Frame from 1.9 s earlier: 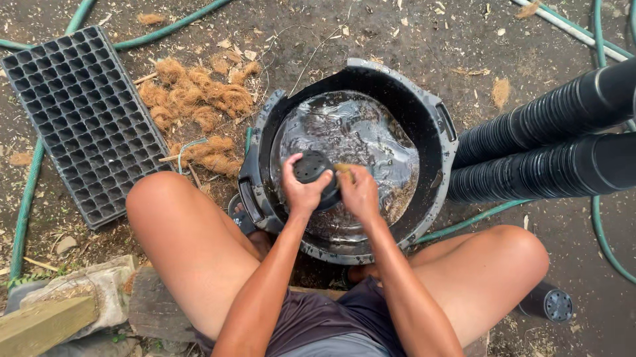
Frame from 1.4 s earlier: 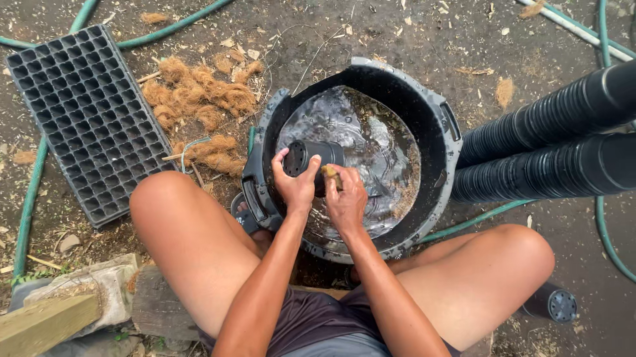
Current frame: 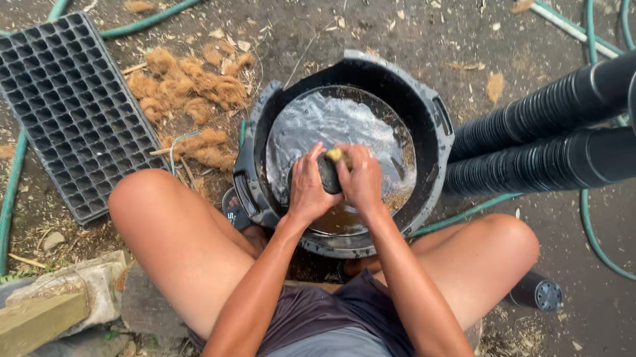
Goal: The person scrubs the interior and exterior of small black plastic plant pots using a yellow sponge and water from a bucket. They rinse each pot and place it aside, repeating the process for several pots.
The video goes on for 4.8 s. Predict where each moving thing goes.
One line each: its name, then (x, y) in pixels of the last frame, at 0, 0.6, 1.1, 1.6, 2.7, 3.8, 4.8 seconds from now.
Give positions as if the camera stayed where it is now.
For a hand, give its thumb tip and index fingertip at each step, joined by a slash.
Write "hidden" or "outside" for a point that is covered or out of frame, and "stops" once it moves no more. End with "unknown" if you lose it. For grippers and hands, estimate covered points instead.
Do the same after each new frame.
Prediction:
small black plastic plant pot: (320, 176) (318, 170) (319, 171) (315, 170) (311, 164) (318, 162) (317, 165)
yellow sponge: (334, 155) (320, 180) (359, 142) (339, 184) (339, 153) (351, 159) (347, 166)
left hand: (338, 191)/(313, 148) (325, 179)/(292, 138) (337, 190)/(304, 139) (334, 185)/(301, 144) (326, 173)/(320, 164) (324, 180)/(319, 162) (324, 170)/(289, 147)
right hand: (335, 168)/(335, 156) (318, 187)/(318, 177) (357, 144)/(355, 138) (344, 181)/(336, 178) (334, 156)/(336, 148) (350, 163)/(349, 156) (349, 174)/(341, 164)

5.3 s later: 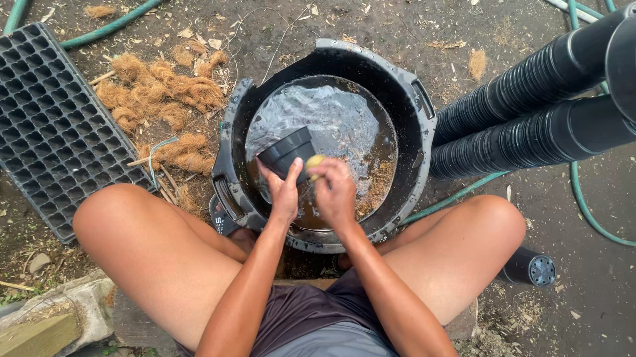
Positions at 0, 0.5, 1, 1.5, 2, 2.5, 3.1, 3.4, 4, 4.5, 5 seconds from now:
small black plastic plant pot: (288, 157) (311, 166) (302, 161) (305, 173) (317, 169) (299, 169) (310, 165) (308, 166) (317, 170) (307, 164) (305, 163)
yellow sponge: (315, 166) (317, 169) (319, 173) (335, 150) (349, 153) (317, 167) (342, 166) (329, 159) (338, 159) (344, 159) (326, 162)
left hand: (298, 162)/(262, 150) (302, 171)/(295, 151) (307, 169)/(282, 146) (313, 178)/(281, 151) (305, 177)/(303, 151) (306, 168)/(275, 146) (289, 163)/(288, 151) (307, 170)/(288, 152) (306, 170)/(302, 150) (295, 166)/(298, 152) (293, 159)/(304, 156)
right hand: (316, 175)/(309, 172) (328, 162)/(325, 158) (323, 186)/(318, 174) (339, 154)/(337, 149) (345, 151)/(342, 150) (321, 175)/(318, 168) (339, 170)/(339, 164) (332, 173)/(327, 163) (341, 163)/(338, 159) (338, 166)/(339, 159) (331, 174)/(327, 167)

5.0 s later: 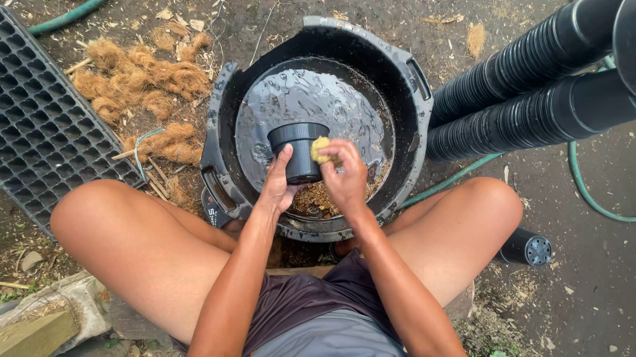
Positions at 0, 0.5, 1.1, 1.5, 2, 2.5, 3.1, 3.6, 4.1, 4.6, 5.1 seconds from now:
small black plastic plant pot: (299, 152) (301, 150) (294, 159) (298, 155) (261, 135) (273, 137) (301, 160) (303, 167) (302, 167) (309, 180) (305, 175)
yellow sponge: (320, 150) (333, 159) (301, 152) (334, 146) (329, 118) (312, 127) (279, 143) (318, 167) (322, 171) (320, 182) (318, 193)
left hand: (286, 148)/(298, 144) (286, 152)/(306, 146) (287, 157)/(301, 153) (270, 149)/(310, 145) (278, 141)/(248, 124) (288, 154)/(247, 122) (272, 154)/(293, 141) (283, 166)/(292, 143) (287, 166)/(291, 143) (292, 170)/(302, 151) (287, 170)/(294, 151)
right hand: (326, 163)/(321, 156) (335, 163)/(335, 159) (310, 159)/(309, 152) (330, 150)/(329, 147) (332, 118)/(329, 110) (317, 142)/(319, 135) (288, 143)/(277, 133) (317, 163)/(334, 167) (332, 173)/(333, 171) (330, 171)/(329, 165) (317, 199)/(311, 199)

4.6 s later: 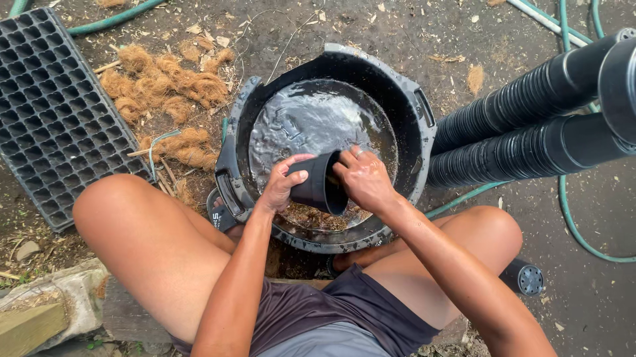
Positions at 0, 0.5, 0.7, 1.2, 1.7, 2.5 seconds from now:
small black plastic plant pot: (319, 182) (315, 178) (314, 162) (314, 153) (312, 160) (328, 167)
yellow sponge: (328, 186) (325, 197) (313, 169) (297, 166) (283, 157) (312, 189)
left hand: (305, 172)/(314, 156) (300, 172)/(306, 155) (291, 156)/(302, 143) (323, 181)/(287, 134) (321, 187)/(302, 156) (329, 188)/(310, 142)
right hand: (340, 176)/(339, 170) (325, 202)/(319, 201) (314, 167)/(309, 162) (300, 175)/(299, 162) (294, 167)/(288, 160) (324, 197)/(317, 193)

